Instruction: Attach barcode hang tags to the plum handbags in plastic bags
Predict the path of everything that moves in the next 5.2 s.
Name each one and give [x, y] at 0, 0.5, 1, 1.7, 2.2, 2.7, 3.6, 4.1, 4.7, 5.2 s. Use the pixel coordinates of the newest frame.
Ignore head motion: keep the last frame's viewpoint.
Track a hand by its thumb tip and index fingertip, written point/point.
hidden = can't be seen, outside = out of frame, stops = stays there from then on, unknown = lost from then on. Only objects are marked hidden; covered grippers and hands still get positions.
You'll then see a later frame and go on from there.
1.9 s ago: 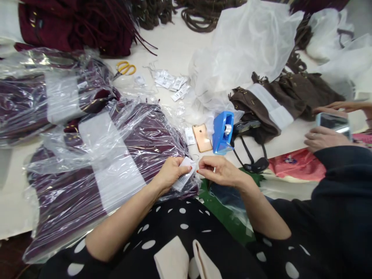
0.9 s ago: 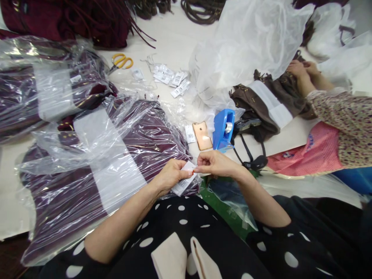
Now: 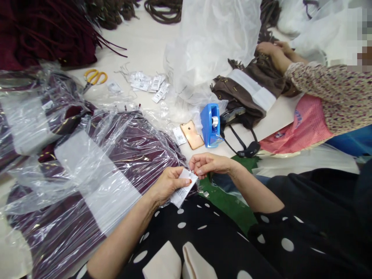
white barcode hang tag: [184, 188] [184, 180] [178, 178] [168, 174] [169, 181] [152, 202] [82, 217] [65, 221] [56, 221] [31, 220]
left hand: [193, 182]/[192, 179] [189, 175]/[188, 174] [172, 112]/[175, 115] [173, 165]/[172, 163] [175, 168]/[173, 164] [147, 185]/[148, 175] [50, 170]/[69, 172] [34, 170]/[55, 172] [31, 176]/[47, 174] [1, 180]/[18, 176]

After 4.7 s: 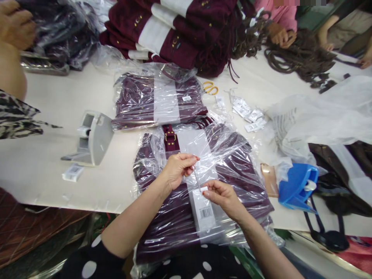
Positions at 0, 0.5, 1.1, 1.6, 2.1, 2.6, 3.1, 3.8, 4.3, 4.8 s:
white barcode hang tag: [203, 209] [197, 199] [181, 190] [175, 179] [186, 159] [187, 164] [186, 161] [192, 161] [184, 165] [188, 166]
plum handbag in clear plastic bag: [202, 190] [202, 190] [202, 190] [202, 190] [201, 189] [198, 174] [196, 186] [191, 179] [186, 176] [184, 176]
left hand: [200, 159]/[198, 160] [189, 153]/[189, 153] [172, 141]/[171, 141] [186, 148]/[184, 144] [169, 145]/[166, 144] [169, 136]/[166, 137] [168, 133]/[168, 133] [169, 139]/[172, 137] stops
right hand: [204, 193]/[204, 191] [191, 183]/[189, 182] [178, 188]/[176, 158] [175, 166]/[176, 156] [173, 127]/[179, 130] [173, 133]/[176, 137] [172, 136]/[174, 137] [175, 137]/[172, 137] [170, 136]/[169, 136] [173, 139]/[174, 139]

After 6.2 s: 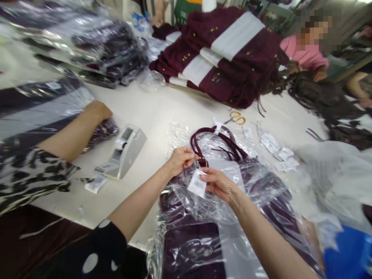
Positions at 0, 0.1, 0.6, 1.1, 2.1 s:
white barcode hang tag: [198, 183] [202, 185] [203, 181] [207, 185] [205, 178]
left hand: [200, 158]/[196, 156] [199, 159]/[196, 157] [195, 176]/[192, 175] [200, 184]/[195, 181] [197, 193]/[196, 186]
right hand: [202, 179]/[202, 173] [199, 181]/[200, 172] [203, 187]/[207, 175] [200, 186]/[200, 183] [199, 181]/[200, 181]

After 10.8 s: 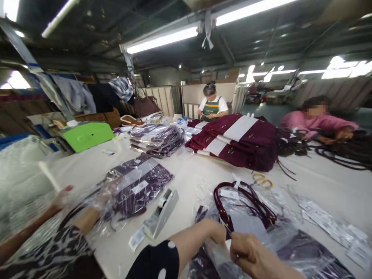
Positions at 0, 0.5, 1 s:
plum handbag in clear plastic bag: [262, 256] [244, 273] outside
right hand: [240, 260]/[238, 265] [227, 231]/[230, 235] [230, 232]/[233, 234]

